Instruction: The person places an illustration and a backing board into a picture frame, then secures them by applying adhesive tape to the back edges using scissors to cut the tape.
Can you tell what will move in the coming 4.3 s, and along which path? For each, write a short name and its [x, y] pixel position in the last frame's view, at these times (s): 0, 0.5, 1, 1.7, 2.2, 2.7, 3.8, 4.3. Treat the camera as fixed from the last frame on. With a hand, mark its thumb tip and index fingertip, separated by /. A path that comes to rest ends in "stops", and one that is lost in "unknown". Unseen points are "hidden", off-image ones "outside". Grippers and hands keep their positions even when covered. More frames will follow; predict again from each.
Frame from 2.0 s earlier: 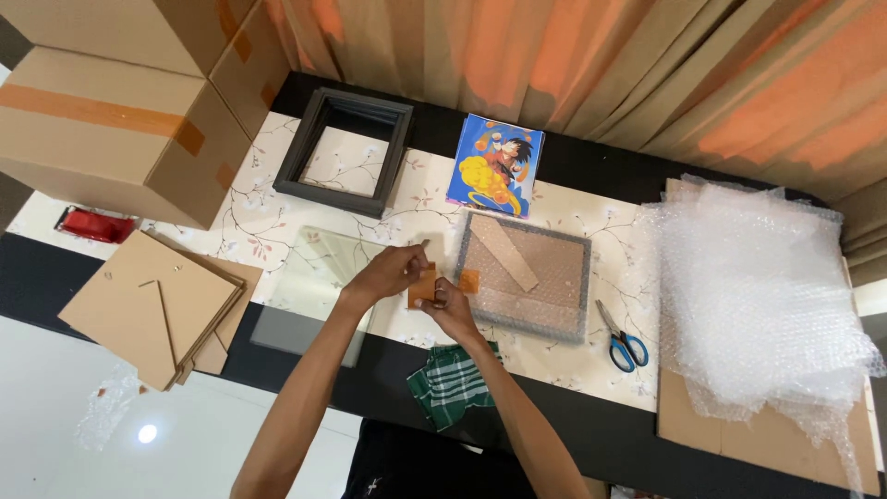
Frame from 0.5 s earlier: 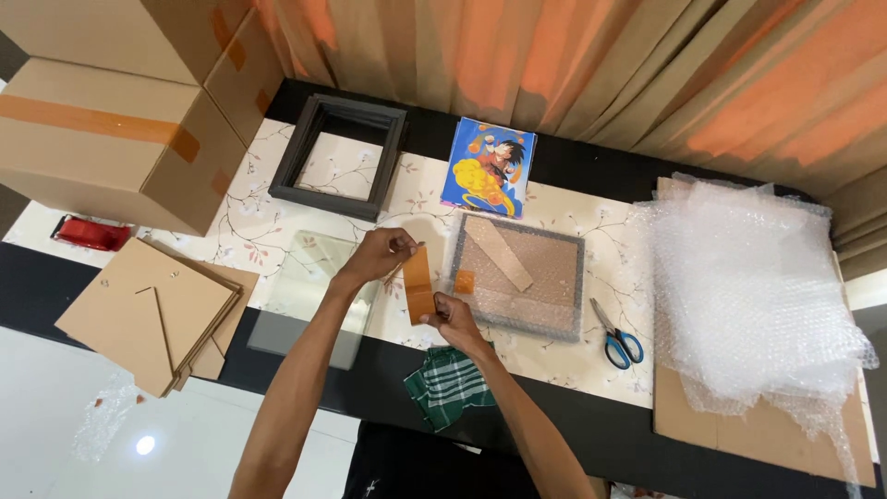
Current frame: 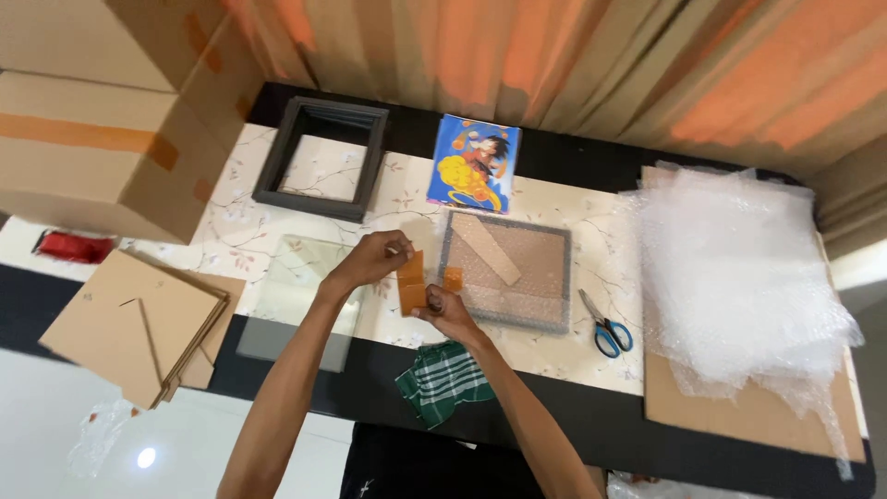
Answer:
blue-handled scissors: [606, 328] [606, 323] [608, 311] [455, 284] [443, 279] stops
right hand: [406, 311]/[425, 307] [610, 333]/[622, 331] [604, 327]/[618, 322] [460, 303]/[470, 278] [445, 296]/[457, 274] stops

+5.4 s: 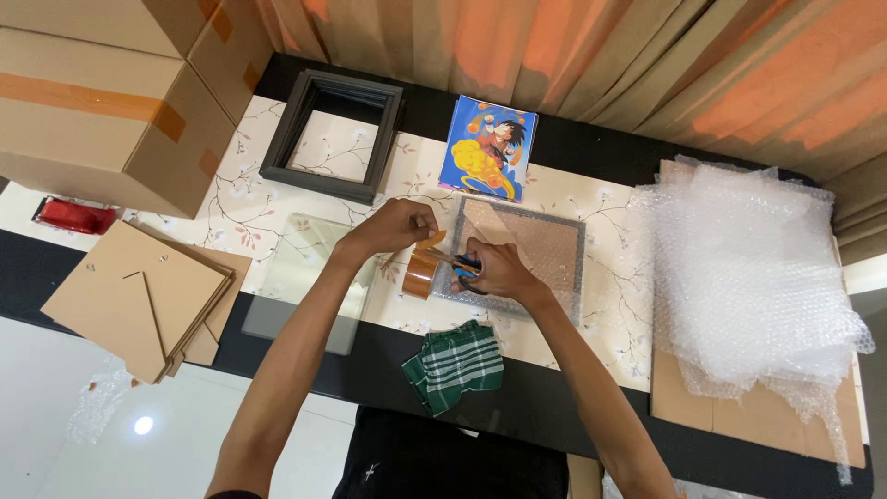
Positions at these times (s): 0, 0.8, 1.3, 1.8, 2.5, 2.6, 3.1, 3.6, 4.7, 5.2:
blue-handled scissors: [462, 266] [627, 291] stops
short piece of brown tape: [435, 237] [502, 249] [558, 282] [563, 284] [563, 290] [562, 292] [563, 291] [569, 289] stops
left hand: [433, 234]/[436, 232] [495, 247]/[497, 241] [549, 275]/[549, 259] [545, 276]/[554, 256] [541, 295]/[544, 290] [540, 294]/[542, 290] [541, 292]/[541, 292] [552, 295]/[554, 294] [548, 303]/[558, 298] [541, 308]/[555, 294]
right hand: [456, 287]/[472, 263] [618, 300]/[636, 304] [570, 260]/[560, 262] [561, 278]/[565, 272] [563, 296]/[565, 286] [564, 297]/[566, 287] [561, 299]/[566, 288] [561, 302]/[564, 287] [570, 303]/[574, 276] [562, 309]/[566, 284]

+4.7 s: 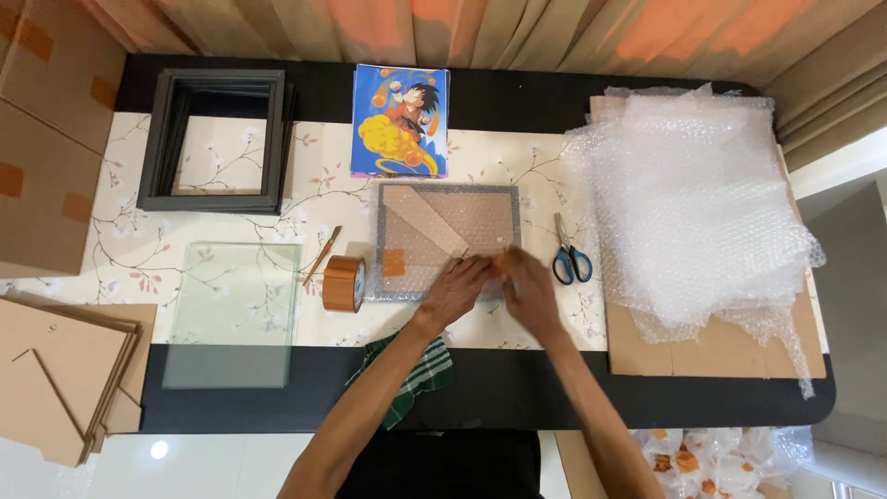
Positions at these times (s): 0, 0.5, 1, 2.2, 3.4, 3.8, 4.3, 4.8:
bubble-wrapped picture frame: [448, 241] [448, 241] [448, 241] [448, 241] [448, 241] [448, 237] [448, 234] [467, 236]
short piece of brown tape: [499, 262] [499, 263] [499, 263] [499, 263] [499, 263] [500, 260] [503, 265] [544, 242]
left hand: [482, 283]/[491, 275] [478, 287]/[490, 269] [480, 279]/[484, 258] [397, 253]/[399, 236] [397, 218]/[378, 217] [382, 221]/[374, 218] [384, 210]/[377, 210] [406, 225]/[396, 206]
right hand: [503, 279]/[501, 250] [497, 286]/[498, 258] [499, 278]/[504, 253] [482, 296]/[487, 269] [455, 310]/[464, 269] [458, 308]/[462, 273] [470, 289]/[465, 269] [514, 257]/[500, 244]

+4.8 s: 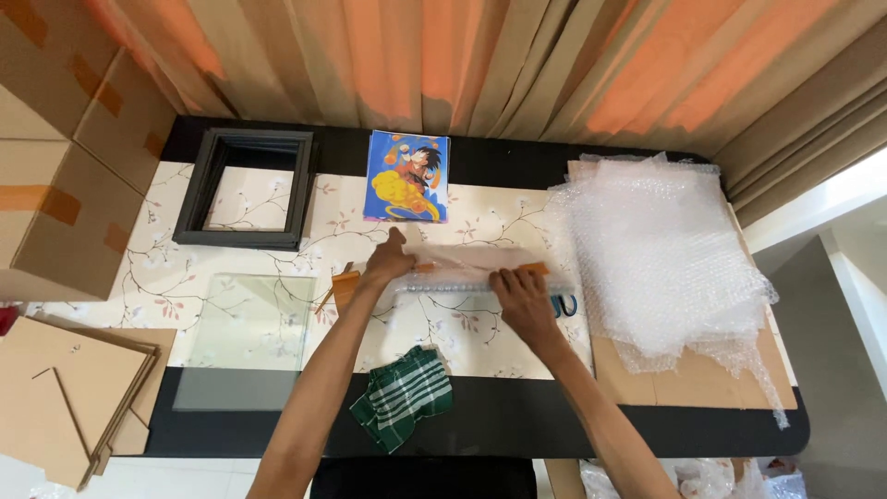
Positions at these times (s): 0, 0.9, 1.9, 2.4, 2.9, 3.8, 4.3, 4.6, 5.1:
bubble-wrapped picture frame: [468, 268] [474, 254] [470, 295] [469, 286] [467, 269] [495, 228] [497, 208] [510, 197] [507, 187]
left hand: [413, 260]/[405, 244] [448, 261]/[453, 245] [429, 286]/[421, 292] [423, 277]/[415, 283] [410, 265]/[417, 271] [456, 287]/[440, 248] [461, 257]/[447, 224] [473, 243]/[460, 214] [472, 236]/[459, 210]
right hand: [509, 287]/[496, 275] [492, 241]/[527, 206] [521, 293]/[527, 299] [523, 284]/[524, 290] [526, 296]/[518, 302] [552, 265]/[540, 282] [552, 236]/[541, 252] [568, 225]/[561, 242] [551, 216]/[561, 211]

